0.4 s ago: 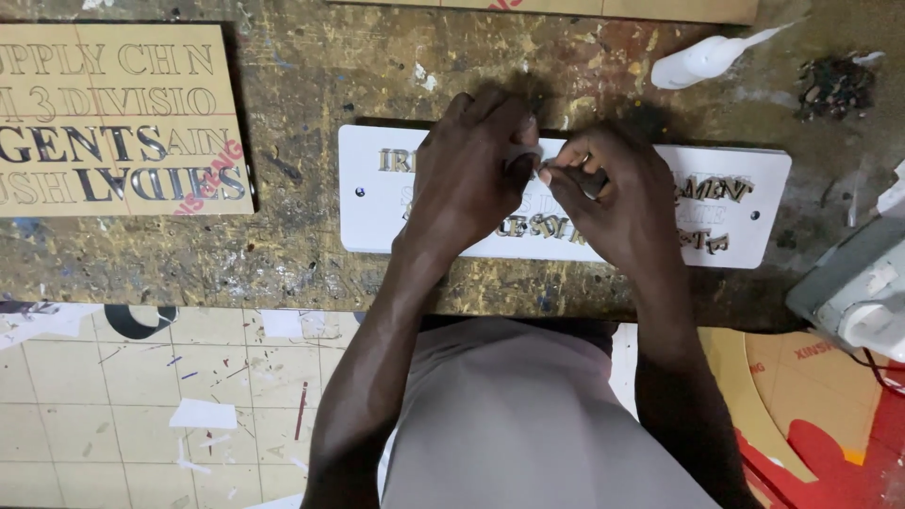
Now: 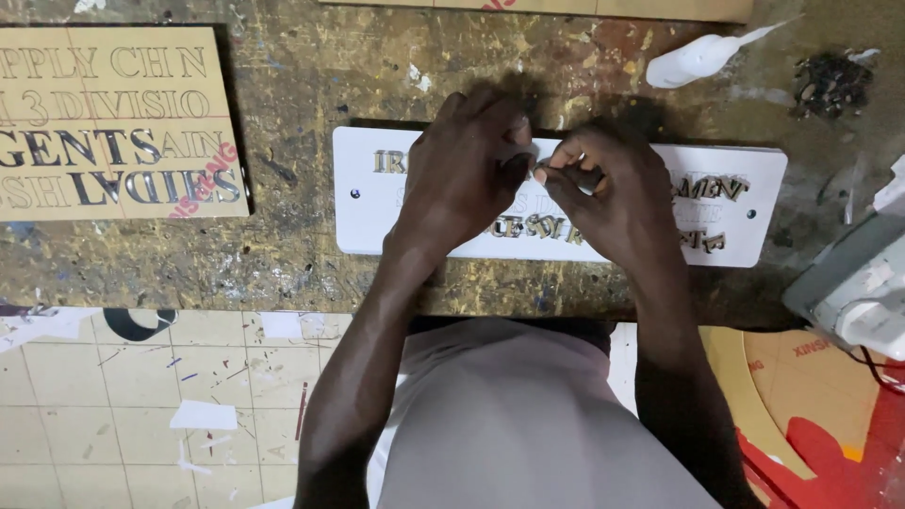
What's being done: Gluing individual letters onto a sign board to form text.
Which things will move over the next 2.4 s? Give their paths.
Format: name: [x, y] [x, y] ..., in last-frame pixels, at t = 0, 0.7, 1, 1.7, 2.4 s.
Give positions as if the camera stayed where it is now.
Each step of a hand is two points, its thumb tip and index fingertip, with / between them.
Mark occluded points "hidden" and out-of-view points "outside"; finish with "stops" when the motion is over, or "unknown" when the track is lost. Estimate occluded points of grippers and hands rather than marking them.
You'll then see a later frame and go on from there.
right hand: [540, 175]/[556, 170] [545, 178]/[552, 166] [544, 179]/[552, 167] [550, 172]/[552, 154] [558, 183]/[555, 171]

